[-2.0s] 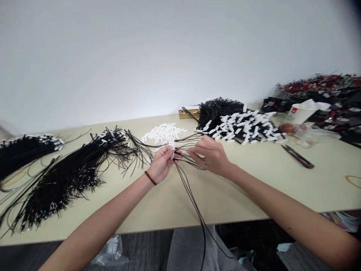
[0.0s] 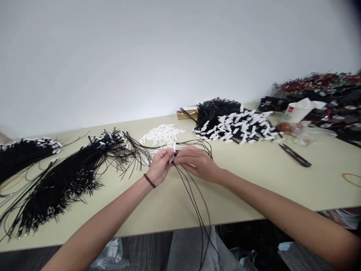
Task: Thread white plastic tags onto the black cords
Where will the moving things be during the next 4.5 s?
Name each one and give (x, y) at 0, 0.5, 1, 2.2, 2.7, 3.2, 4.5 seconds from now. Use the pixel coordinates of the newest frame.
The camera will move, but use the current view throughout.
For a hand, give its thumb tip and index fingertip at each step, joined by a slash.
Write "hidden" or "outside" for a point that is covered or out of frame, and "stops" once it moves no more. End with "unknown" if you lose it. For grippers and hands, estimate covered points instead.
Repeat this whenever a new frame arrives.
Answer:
right hand: (181, 163)/(175, 164) (220, 117)/(217, 121) (186, 152)/(188, 156) (187, 150)/(191, 157) (187, 151)/(192, 158) (187, 151)/(190, 158) (184, 156)/(187, 160)

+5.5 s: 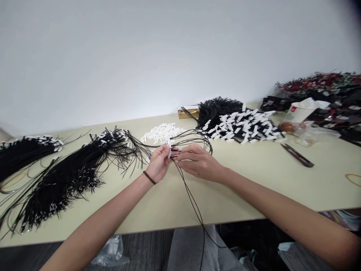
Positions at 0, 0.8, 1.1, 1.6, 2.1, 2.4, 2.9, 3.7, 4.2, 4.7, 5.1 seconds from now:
bunch of looped black cords with white tags: (186, 145) (188, 148) (183, 149) (183, 148) (183, 147) (184, 152) (187, 159) (189, 160) (190, 163) (188, 152) (186, 146)
left hand: (171, 145)/(173, 149) (171, 146)/(171, 149) (171, 146)/(172, 149) (170, 145)/(172, 149) (170, 145)/(172, 148) (174, 147)/(175, 152) (179, 152)/(179, 155) (182, 154)/(179, 158) (181, 156)/(179, 161) (179, 152)/(177, 154) (172, 147)/(174, 150)
right hand: (182, 166)/(177, 168) (215, 124)/(209, 123) (191, 151)/(188, 154) (192, 151)/(190, 154) (192, 150)/(190, 153) (189, 151)/(189, 154) (186, 155)/(188, 160) (186, 157)/(189, 161) (186, 160)/(188, 164) (186, 160)/(177, 160) (180, 169)/(173, 172)

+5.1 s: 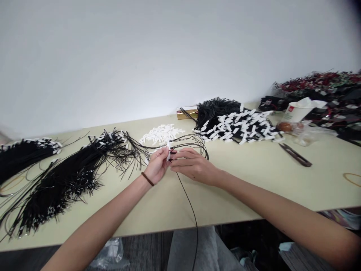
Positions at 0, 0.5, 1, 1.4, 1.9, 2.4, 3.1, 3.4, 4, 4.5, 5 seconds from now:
bunch of looped black cords with white tags: (184, 147) (180, 141) (182, 144) (182, 150) (181, 151) (182, 152) (186, 159) (185, 158) (186, 150) (190, 133) (188, 140)
left hand: (170, 148)/(173, 151) (163, 146)/(164, 147) (165, 146)/(167, 148) (172, 148)/(172, 151) (172, 148)/(171, 151) (173, 150)/(172, 152) (178, 154)/(176, 158) (178, 154)/(177, 159) (175, 151)/(175, 146) (158, 143)/(156, 142) (155, 145)/(155, 145)
right hand: (178, 170)/(171, 173) (201, 130)/(199, 136) (206, 127)/(202, 121) (187, 151)/(190, 156) (187, 153)/(190, 158) (188, 151)/(191, 158) (184, 156)/(186, 161) (184, 157)/(186, 162) (196, 140)/(195, 140) (242, 105)/(241, 108) (231, 109)/(226, 113)

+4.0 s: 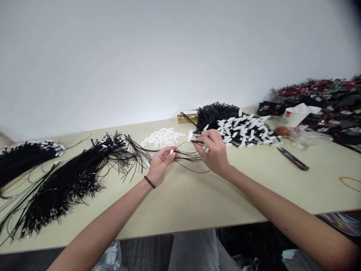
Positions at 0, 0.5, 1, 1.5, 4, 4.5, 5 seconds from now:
bunch of looped black cords with white tags: (187, 154) (191, 136) (189, 143) (209, 78) hidden hidden hidden
left hand: (176, 154)/(177, 149) (159, 146)/(158, 146) (156, 148)/(156, 148) (170, 152)/(168, 149) (134, 147)/(130, 147) (115, 153)/(112, 152) (115, 144)/(114, 145)
right hand: (196, 144)/(196, 143) (240, 111)/(240, 114) (230, 114)/(225, 117) (238, 37)/(229, 42) unknown

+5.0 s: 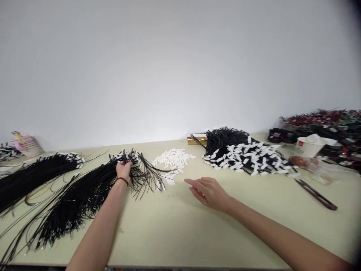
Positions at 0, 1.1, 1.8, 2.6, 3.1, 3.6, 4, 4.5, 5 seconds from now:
bunch of black cords: hidden (186, 161) (209, 179) (209, 220) (205, 219) (202, 218) (204, 222) (208, 224) (208, 228)
left hand: (131, 159)/(130, 160) (169, 169)/(172, 169) (194, 197)/(199, 194) (183, 172)/(185, 172) (186, 181)/(187, 177) (184, 181)/(184, 180) (185, 179)/(186, 181) (188, 178)/(188, 181) (190, 179)/(189, 183)
right hand: (192, 188)/(185, 182) (198, 166)/(193, 159) (223, 148)/(218, 152) (189, 193)/(183, 184) (188, 175)/(184, 173) (183, 171)/(179, 171) (191, 174)/(188, 171) (192, 172)/(194, 177) (190, 173)/(194, 180)

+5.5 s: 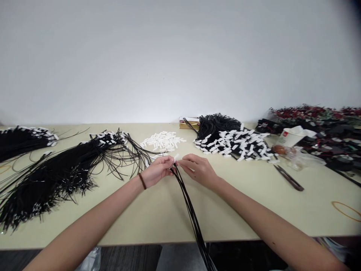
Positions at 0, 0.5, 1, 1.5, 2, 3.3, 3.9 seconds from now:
bunch of black cords: (191, 209) (188, 209) (184, 209) stops
right hand: (183, 165)/(178, 164) (181, 168)/(177, 169) (191, 159)/(185, 158) (248, 124)/(244, 124) (187, 160)/(188, 163) (186, 161)/(182, 158) (186, 160)/(182, 159)

